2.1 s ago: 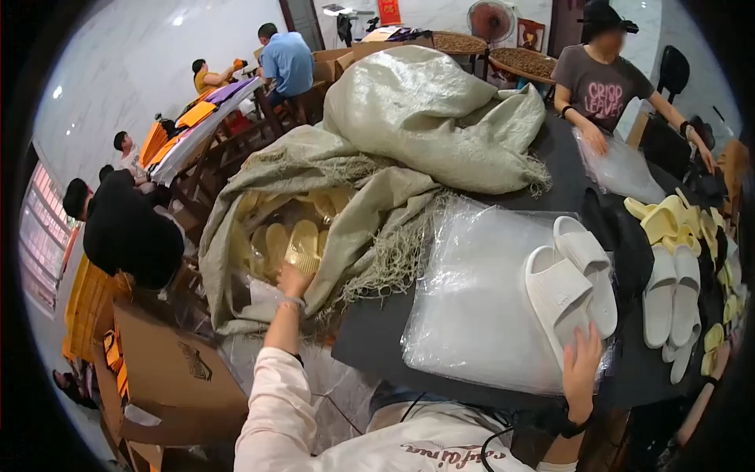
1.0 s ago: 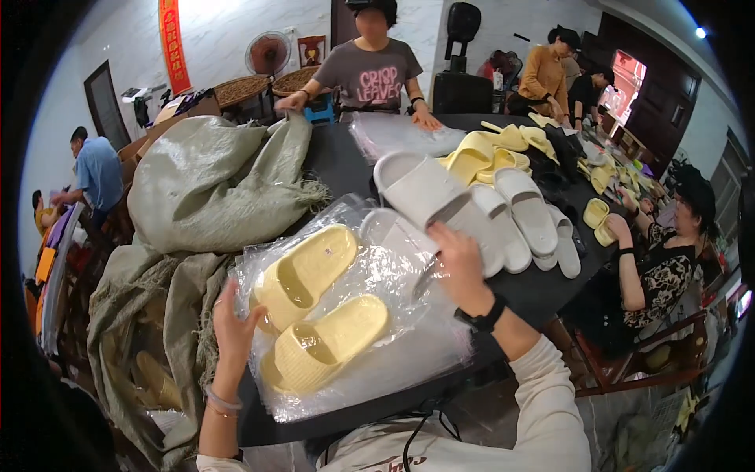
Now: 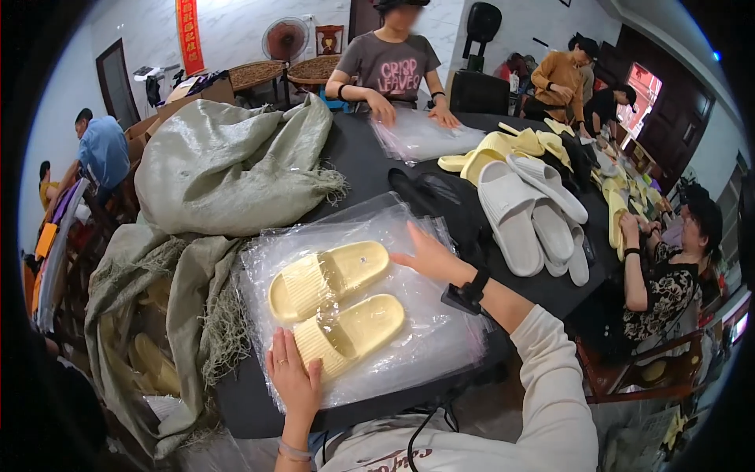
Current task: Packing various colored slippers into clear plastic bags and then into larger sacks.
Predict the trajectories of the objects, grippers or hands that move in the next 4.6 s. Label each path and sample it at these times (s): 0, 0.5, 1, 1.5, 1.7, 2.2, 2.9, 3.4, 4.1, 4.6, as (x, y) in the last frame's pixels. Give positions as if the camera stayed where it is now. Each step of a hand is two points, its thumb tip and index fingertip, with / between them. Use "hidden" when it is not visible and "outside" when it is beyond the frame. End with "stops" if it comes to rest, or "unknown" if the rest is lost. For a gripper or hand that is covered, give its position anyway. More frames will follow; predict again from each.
pair of yellow slippers: (337, 307) (337, 307) (331, 315) (433, 293) (513, 258) (351, 357) (414, 306) (412, 302) (420, 300) (353, 319)
clear plastic bag: (354, 301) (352, 308) (348, 311) (360, 313) (364, 304) (371, 288) (371, 288) (342, 310) (362, 310) (362, 310)
left hand: (318, 359)/(286, 333) (322, 362)/(293, 338) (320, 362)/(289, 335) (334, 362)/(292, 335) (341, 364)/(293, 335) (343, 392)/(325, 361) (347, 375)/(329, 345) (272, 253)/(272, 265) (311, 291)/(298, 265) (311, 296)/(305, 270)
right hand: (392, 255)/(401, 224) (401, 305)/(377, 293) (332, 326)/(335, 310) (440, 298)/(446, 293) (520, 259)/(519, 254) (356, 370)/(359, 359) (408, 309)/(431, 307) (408, 304)/(428, 309) (417, 294)/(438, 296) (352, 317)/(376, 322)

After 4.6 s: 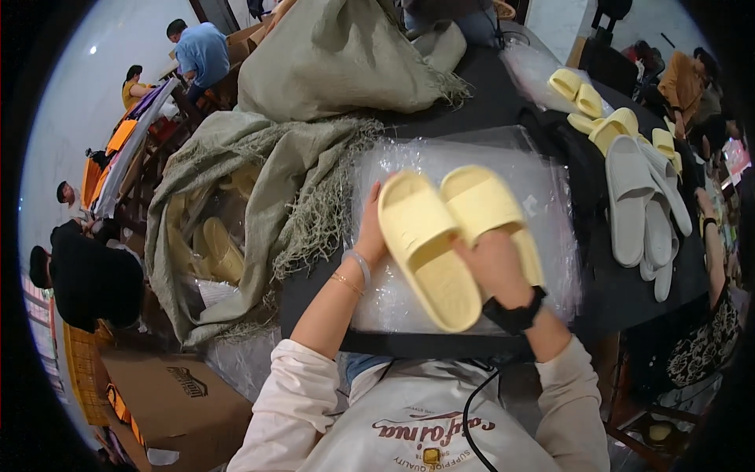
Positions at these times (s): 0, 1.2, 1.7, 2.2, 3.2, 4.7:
pair of yellow slippers: (458, 244) (665, 165) (672, 164) stops
left hand: (416, 210)/(415, 182) (405, 213)/(397, 185) unknown
right hand: (455, 242)/(476, 256) (650, 167)/(659, 159) (623, 211)/(621, 190) (563, 198)/(568, 173) (497, 198)/(488, 191) (498, 206)/(489, 204)

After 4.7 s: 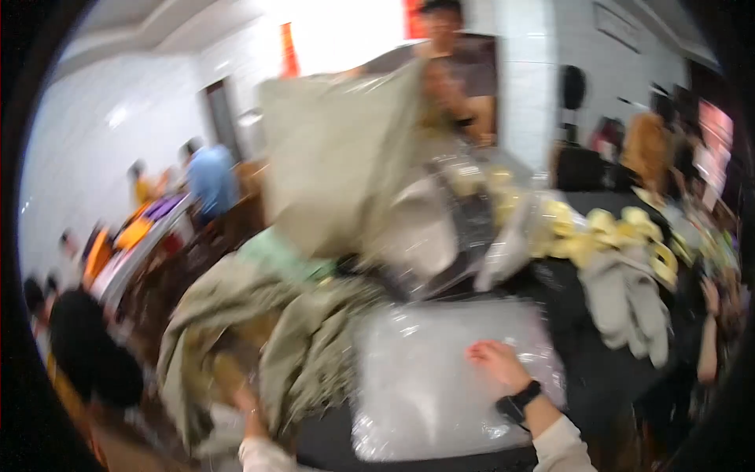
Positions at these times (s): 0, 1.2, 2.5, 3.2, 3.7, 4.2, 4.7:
pair of yellow slippers: (230, 372) (333, 316) (406, 402) (442, 403) (442, 403) (436, 402) (520, 380)
clear plastic bag: hidden (340, 309) (419, 401) (459, 398) (454, 401) (448, 401) (444, 406)
left hand: (255, 375)/(243, 370) (315, 378)/(312, 371) (315, 370)/(316, 366) (366, 342)/(359, 332) (388, 395)/(377, 368) (392, 396)/(381, 371) (399, 399)/(383, 375)
right hand: (483, 347)/(475, 346) (474, 341)/(462, 346) (497, 365)/(493, 365) (563, 329)/(554, 348) (541, 401)/(535, 380) (443, 408)/(439, 386) (532, 380)/(534, 372)

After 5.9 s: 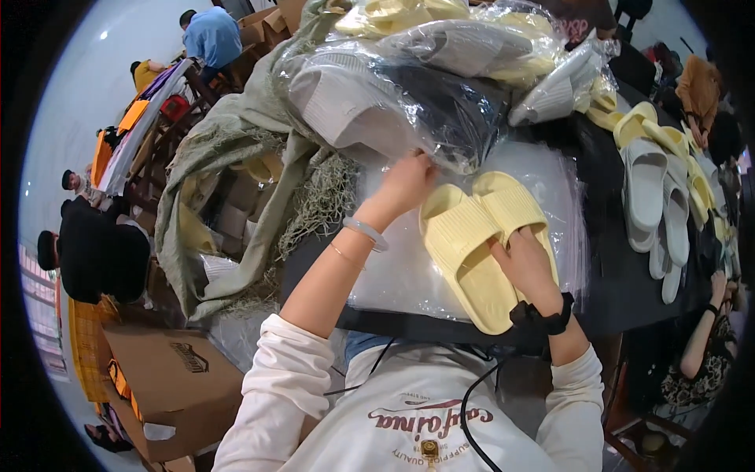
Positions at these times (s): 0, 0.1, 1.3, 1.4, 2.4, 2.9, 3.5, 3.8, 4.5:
pair of yellow slippers: (490, 245) (490, 245) (529, 234) (529, 234) (529, 234) (529, 234) (529, 234) (528, 231) (512, 223)
clear plastic bag: (442, 242) (444, 242) (466, 241) stops
left hand: (436, 172)/(430, 170) (433, 175)/(430, 168) (436, 194)/(427, 161) (434, 194)/(425, 162) (438, 193)/(428, 160) (434, 194)/(425, 161) (430, 195)/(419, 164) (431, 197)/(419, 165) (420, 196)/(407, 163)
right hand: (495, 244)/(507, 240) (495, 243)/(507, 240) (523, 259)/(536, 243) (501, 276)/(511, 255) (272, 400)/(264, 396) (327, 416)/(314, 409) (486, 315)/(488, 287) (519, 233)/(545, 224) (507, 220)/(516, 230)

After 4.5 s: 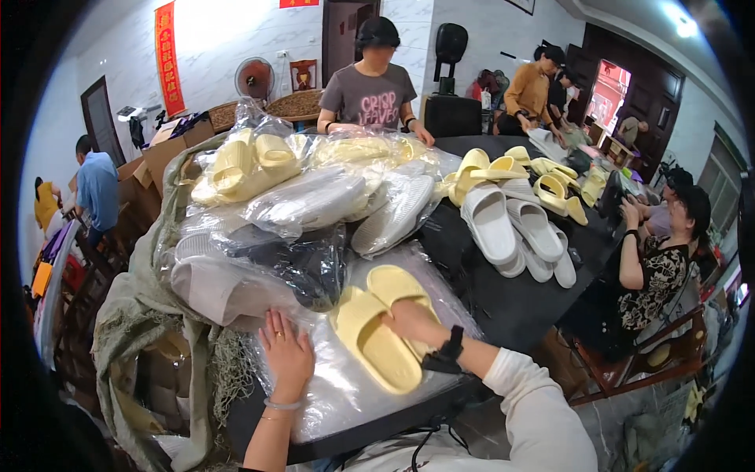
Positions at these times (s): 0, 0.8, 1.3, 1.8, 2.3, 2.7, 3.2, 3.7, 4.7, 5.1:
pair of yellow slippers: (387, 324) (531, 183) (495, 191) stops
pair of black slippers: (304, 265) (304, 265) (304, 265) (293, 201) (408, 330) (334, 350) (326, 353) (320, 353) (372, 351) (372, 351)
clear plastic bag: (304, 267) (304, 267) (304, 267) (307, 208) (392, 342) (312, 352) (310, 356) (306, 358) (370, 354) (369, 355)
left hand: (305, 337)/(283, 313) (306, 332)/(282, 308) (308, 333)/(283, 310) (308, 335)/(283, 312) (305, 333)/(284, 309) (299, 350)/(282, 327) (300, 352)/(282, 328) (297, 340)/(278, 312) (280, 336)/(281, 336) (281, 336)/(282, 336)
right hand: (383, 323)/(396, 326) (521, 177)/(527, 177) (351, 325)/(348, 270) (342, 206)/(342, 185) (364, 268)/(336, 251) (373, 293)/(372, 287) (377, 347)/(364, 329) (316, 362)/(324, 345) (550, 235)/(539, 193) (529, 241)/(523, 209)

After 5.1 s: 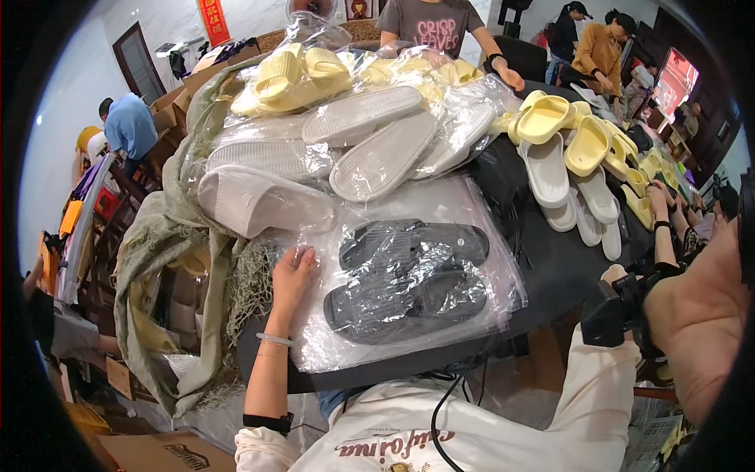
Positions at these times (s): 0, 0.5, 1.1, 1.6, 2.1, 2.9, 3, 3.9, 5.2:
pair of black slippers: (407, 281) (407, 281) (407, 281) (394, 272) (446, 257) (306, 336) (371, 306) (386, 279) (440, 247)
clear plastic bag: (401, 284) (401, 283) (390, 283) (394, 276) (388, 276) (396, 260) (423, 259) (406, 259) (390, 269)
left hand: (312, 251)/(313, 251) (311, 251)/(312, 252) (300, 246)/(309, 253) (294, 242)/(309, 257) (294, 235)/(306, 256) (301, 234)/(306, 238) (297, 243)/(298, 250) (301, 227)/(303, 235) (349, 305)/(321, 274)
right hand: (616, 181)/(612, 144) (578, 183)/(577, 156) (493, 246)/(492, 238) (402, 288)/(405, 256) (455, 266)/(462, 258) (312, 341)/(333, 330) (358, 320)/(375, 316) (394, 277)/(416, 276) (438, 242)/(454, 250)

